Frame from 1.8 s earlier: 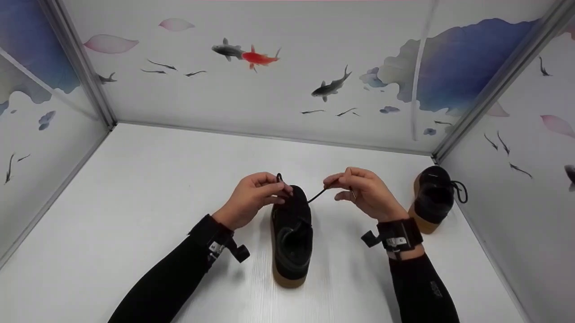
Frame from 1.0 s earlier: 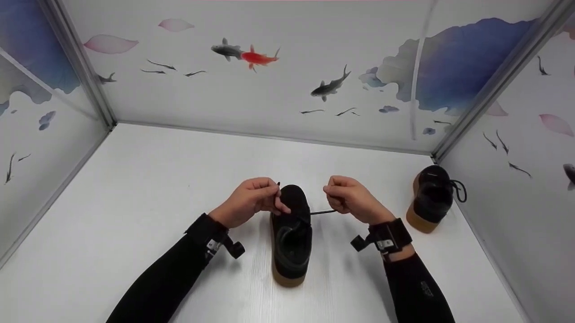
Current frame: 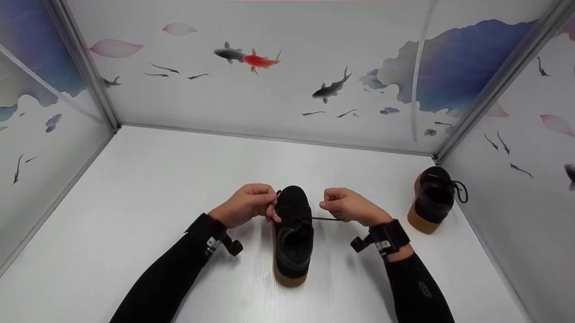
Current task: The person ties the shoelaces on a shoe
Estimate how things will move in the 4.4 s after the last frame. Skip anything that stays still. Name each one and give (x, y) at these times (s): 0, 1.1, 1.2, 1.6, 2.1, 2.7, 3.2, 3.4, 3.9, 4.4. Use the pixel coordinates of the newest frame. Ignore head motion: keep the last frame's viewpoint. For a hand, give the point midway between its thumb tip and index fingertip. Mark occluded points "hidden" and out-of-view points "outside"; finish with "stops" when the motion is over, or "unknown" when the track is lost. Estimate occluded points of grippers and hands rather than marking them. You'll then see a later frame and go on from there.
right hand: (331, 207) (336, 204) (334, 203) (324, 198) (318, 202) (327, 199) (325, 203) (325, 202) (328, 201) (329, 199)

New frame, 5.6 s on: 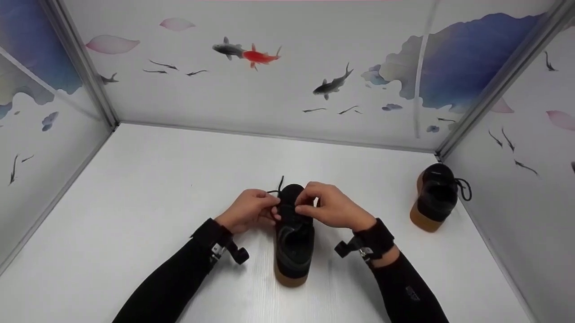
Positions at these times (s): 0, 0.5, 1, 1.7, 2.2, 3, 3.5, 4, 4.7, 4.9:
left hand: (285, 204) (284, 203) (284, 203) (283, 204) (288, 194) (290, 202) (286, 200) (284, 210) (289, 224) (289, 228)
right hand: (300, 209) (296, 224) (296, 224) (296, 224) (297, 224) (296, 223) (299, 221) (302, 216) stops

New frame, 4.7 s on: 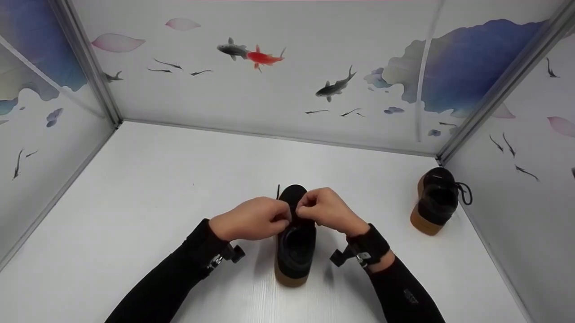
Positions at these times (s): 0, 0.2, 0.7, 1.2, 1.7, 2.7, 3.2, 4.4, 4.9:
black shoelace: (295, 215) (296, 216) (297, 217) (298, 217) (299, 217) (296, 219) (305, 221) stops
left hand: (290, 224) (290, 227) (291, 231) (292, 231) (292, 229) (288, 237) (306, 236) (301, 229) (298, 226)

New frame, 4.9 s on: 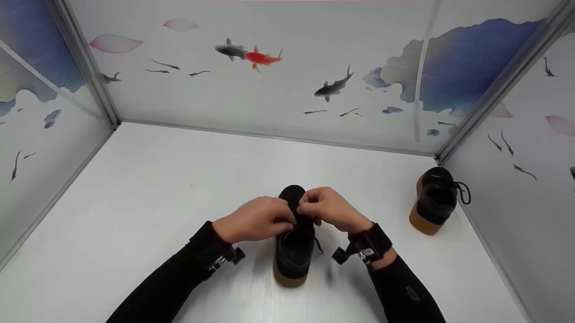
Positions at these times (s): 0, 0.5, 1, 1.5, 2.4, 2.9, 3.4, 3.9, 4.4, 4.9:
right hand: (306, 213) (306, 211) (314, 227) (308, 239) (322, 230) (327, 229) (329, 227) (323, 221) (319, 214) (318, 215)

